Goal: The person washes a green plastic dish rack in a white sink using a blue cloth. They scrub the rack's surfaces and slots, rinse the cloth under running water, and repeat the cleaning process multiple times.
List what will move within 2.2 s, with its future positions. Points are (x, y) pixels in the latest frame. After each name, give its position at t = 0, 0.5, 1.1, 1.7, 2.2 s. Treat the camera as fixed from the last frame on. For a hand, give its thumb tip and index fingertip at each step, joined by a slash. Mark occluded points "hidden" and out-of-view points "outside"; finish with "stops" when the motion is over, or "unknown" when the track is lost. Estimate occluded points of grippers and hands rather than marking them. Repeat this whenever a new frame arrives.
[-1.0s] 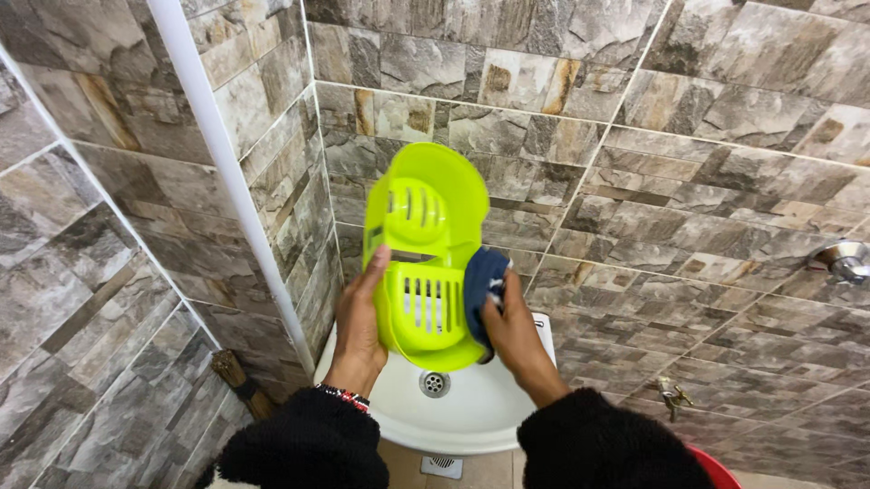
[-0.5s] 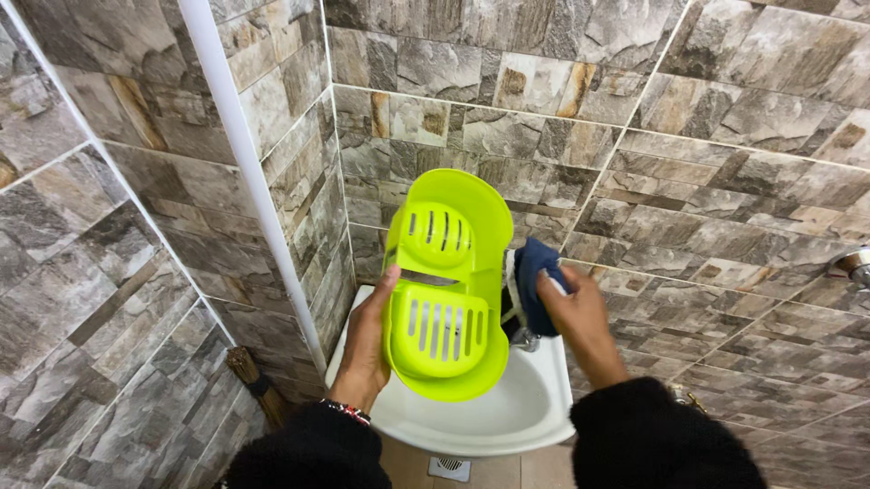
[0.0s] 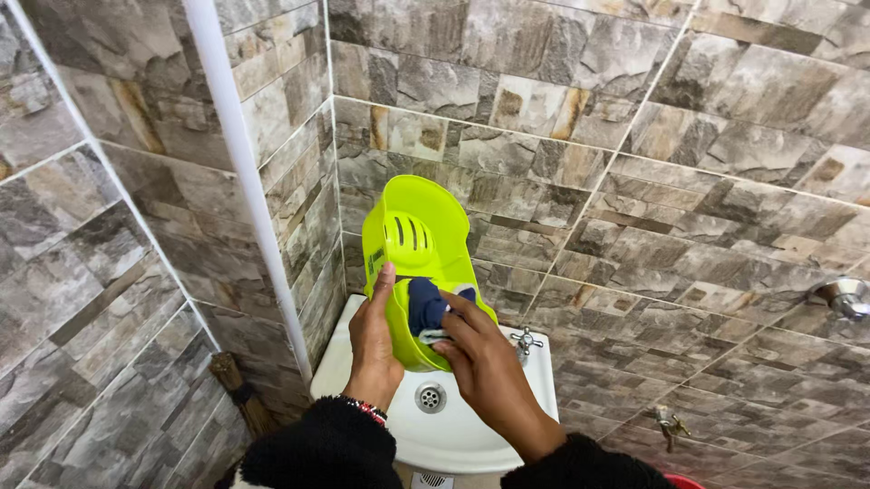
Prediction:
green plastic dish rack: (419, 266) (432, 232) (442, 271) (481, 318) (478, 314)
blue cloth: (430, 308) (463, 288) (420, 328) (452, 322) (468, 327)
left hand: (389, 268)/(404, 274) (397, 238)/(412, 234) (392, 267)/(421, 271) (419, 284)/(449, 299) (442, 276)/(452, 300)
right hand: (444, 342)/(449, 317) (478, 311)/(479, 286) (445, 356)/(429, 326) (453, 314)/(454, 300) (468, 326)/(449, 307)

